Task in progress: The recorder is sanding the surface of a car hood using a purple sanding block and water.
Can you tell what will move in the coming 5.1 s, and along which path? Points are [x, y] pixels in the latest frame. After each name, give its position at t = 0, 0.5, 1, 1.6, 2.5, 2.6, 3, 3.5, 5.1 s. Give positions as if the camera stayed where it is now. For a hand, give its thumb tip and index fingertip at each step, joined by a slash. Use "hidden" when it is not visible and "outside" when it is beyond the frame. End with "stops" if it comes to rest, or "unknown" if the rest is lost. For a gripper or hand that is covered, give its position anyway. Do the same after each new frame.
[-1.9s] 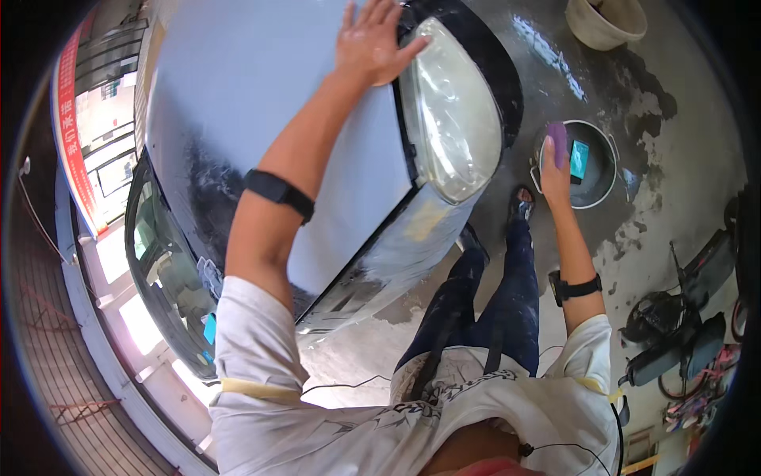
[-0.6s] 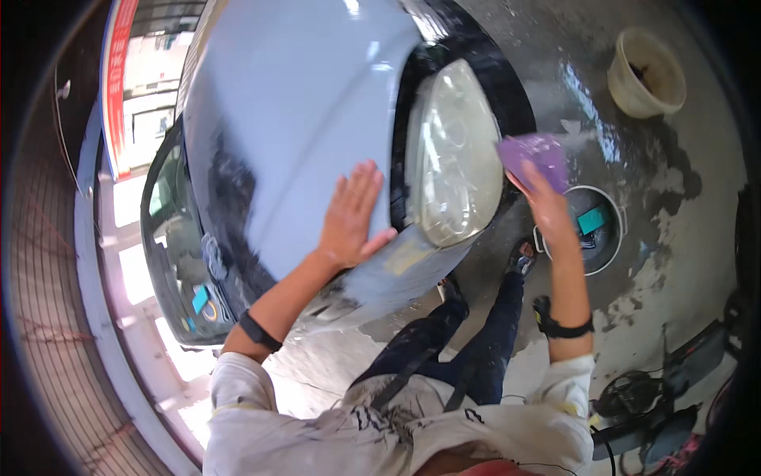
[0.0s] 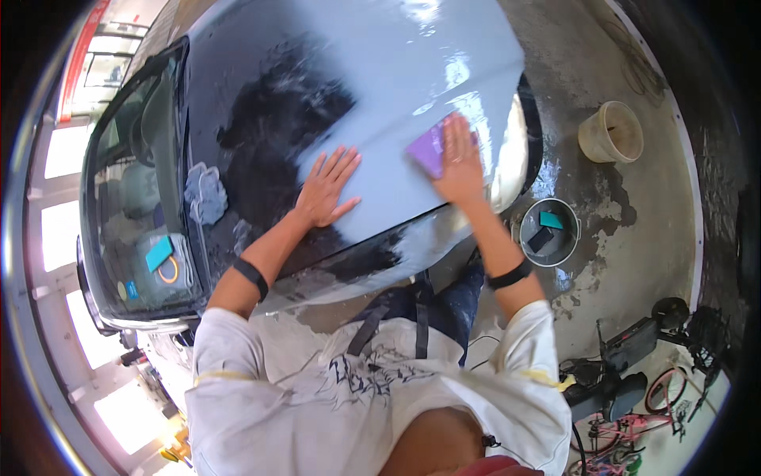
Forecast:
purple sandpaper sheet: [438, 148] [369, 182] [322, 197] [411, 56] [356, 172] [355, 176] [333, 163] [293, 148] [312, 81]
left hand: [358, 199]/[357, 156] [354, 118]/[348, 80] [351, 100]/[342, 71] [345, 92]/[326, 65] [278, 123]/[253, 107] [277, 122]/[250, 106] [257, 117]/[235, 116] [256, 130]/[238, 117] [257, 134]/[239, 119]
right hand: [424, 160]/[455, 122] [367, 192]/[377, 147] [328, 202]/[322, 160] [400, 65]/[411, 36] [364, 178]/[331, 153] [361, 177]/[332, 152] [337, 160]/[309, 142] [309, 145]/[275, 131] [326, 103]/[308, 76]

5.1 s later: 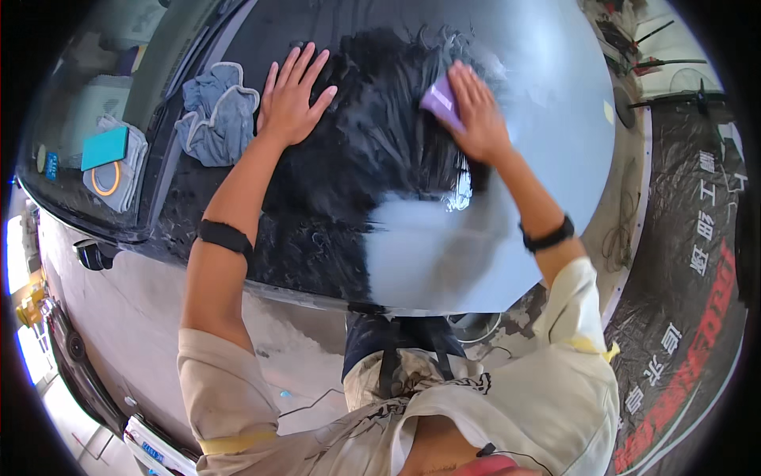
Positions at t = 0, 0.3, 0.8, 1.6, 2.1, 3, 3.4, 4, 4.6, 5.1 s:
purple sandpaper sheet: [444, 101] [435, 175] [462, 124] [423, 179] [569, 265] [520, 302] [533, 288] [444, 291] [545, 277] [586, 190]
left hand: [327, 90]/[322, 52] [324, 93]/[319, 55] [330, 93]/[324, 54] [316, 94]/[312, 58] [512, 198]/[533, 162] [547, 246]/[569, 235] [575, 209]/[587, 192] [551, 231]/[576, 201] [513, 114]/[527, 86] [519, 133]/[539, 107]
right hand: [436, 136]/[445, 91] [439, 168]/[453, 121] [457, 126]/[478, 90] [435, 176]/[453, 136] [566, 259]/[569, 250] [524, 298]/[522, 290] [533, 283]/[534, 275] [448, 289]/[442, 289] [539, 275]/[549, 265] [572, 192]/[590, 190]

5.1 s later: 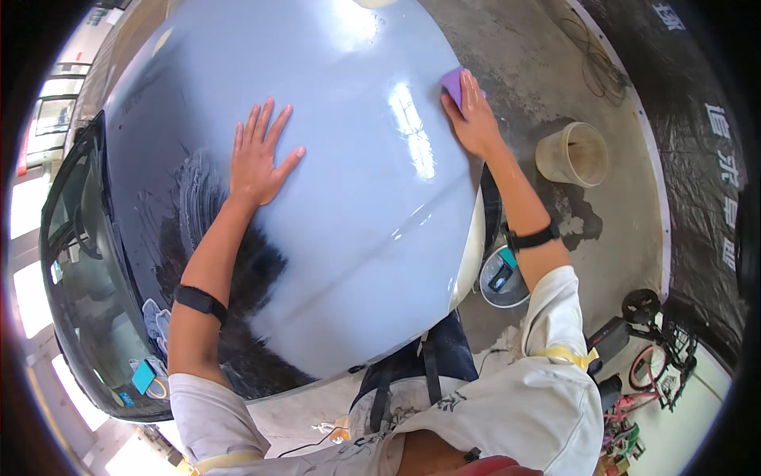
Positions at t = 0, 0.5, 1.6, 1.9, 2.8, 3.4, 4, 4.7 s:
purple sandpaper sheet: [455, 87] [431, 121] [440, 57] [433, 62] [434, 58] [435, 67] [436, 119] [431, 48]
right hand: [439, 110]/[465, 79] [417, 124]/[443, 85] [425, 69]/[449, 46] [419, 70]/[441, 42] [412, 72]/[445, 45] [417, 77]/[444, 56] [416, 122]/[455, 88] [408, 59]/[443, 34]

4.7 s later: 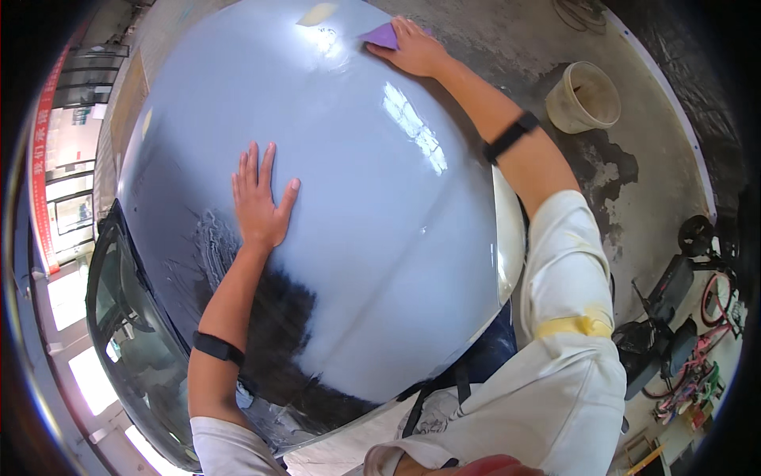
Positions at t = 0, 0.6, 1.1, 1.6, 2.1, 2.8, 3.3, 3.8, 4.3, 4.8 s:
purple sandpaper sheet: [385, 37] [388, 67] [405, 101] [421, 123] [413, 87] [386, 35] [383, 40] [374, 71] [426, 136] [538, 155]
right hand: [367, 56]/[391, 19] [376, 85]/[401, 43] [395, 118]/[423, 67] [408, 135]/[437, 85] [395, 101]/[421, 53] [366, 60]/[394, 21] [366, 59]/[395, 23] [368, 91]/[386, 42] [440, 151]/[431, 89] [529, 168]/[525, 128]

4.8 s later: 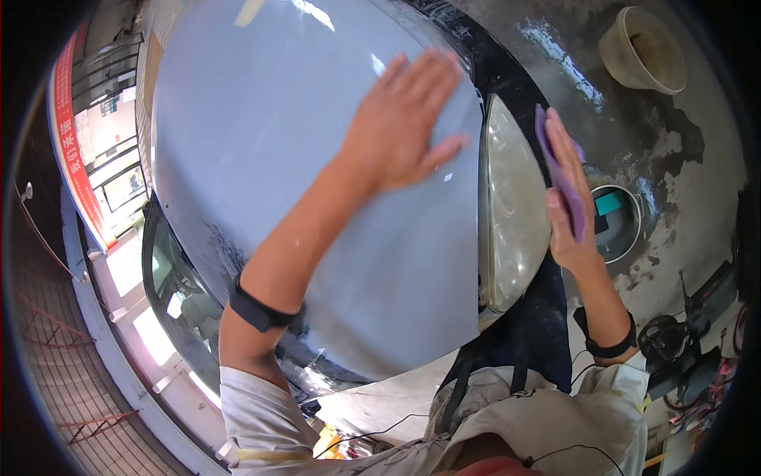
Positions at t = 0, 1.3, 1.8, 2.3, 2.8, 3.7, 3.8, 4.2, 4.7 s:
purple sandpaper sheet: [561, 170] [434, 141] [420, 125] [432, 102] [560, 200] [618, 231] [603, 231] [578, 219] [572, 203]
left hand: [460, 131]/[451, 64] [373, 146]/[354, 73] [368, 142]/[343, 72] [370, 143]/[344, 72] [471, 153]/[468, 90] [444, 216]/[428, 145] [428, 230]/[412, 158] [398, 251]/[364, 163] [432, 334]/[418, 294]
right hand: [544, 189]/[549, 123] [432, 156]/[448, 90] [429, 154]/[434, 88] [436, 149]/[445, 80] [543, 213]/[537, 171] [610, 229]/[606, 224] [594, 237]/[596, 238] [575, 210]/[570, 211] [555, 225]/[560, 192]

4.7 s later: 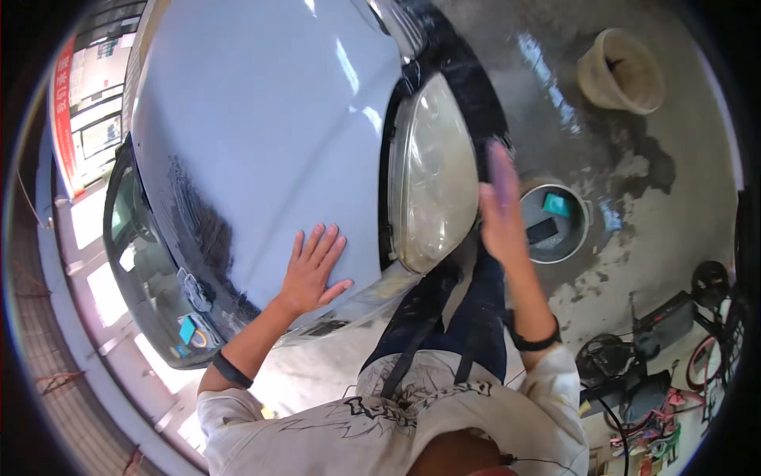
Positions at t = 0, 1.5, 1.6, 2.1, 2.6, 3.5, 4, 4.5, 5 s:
purple sandpaper sheet: [502, 174] [299, 238] [283, 295] [524, 210] [594, 239] [254, 234] [240, 214] [343, 70] [287, 163]
left hand: [347, 281]/[338, 236] [254, 184]/[215, 173] [267, 212]/[234, 193] [295, 260]/[265, 233] [343, 163]/[319, 121] [233, 262]/[209, 251] [234, 258]/[209, 248] [243, 193]/[210, 175] [217, 234]/[193, 220]
right hand: [481, 191]/[491, 162] [299, 237]/[301, 201] [293, 289]/[277, 264] [499, 221]/[515, 192] [565, 242]/[582, 222] [261, 228]/[238, 197] [251, 208]/[231, 179] [331, 102]/[339, 54] [287, 182]/[281, 145]

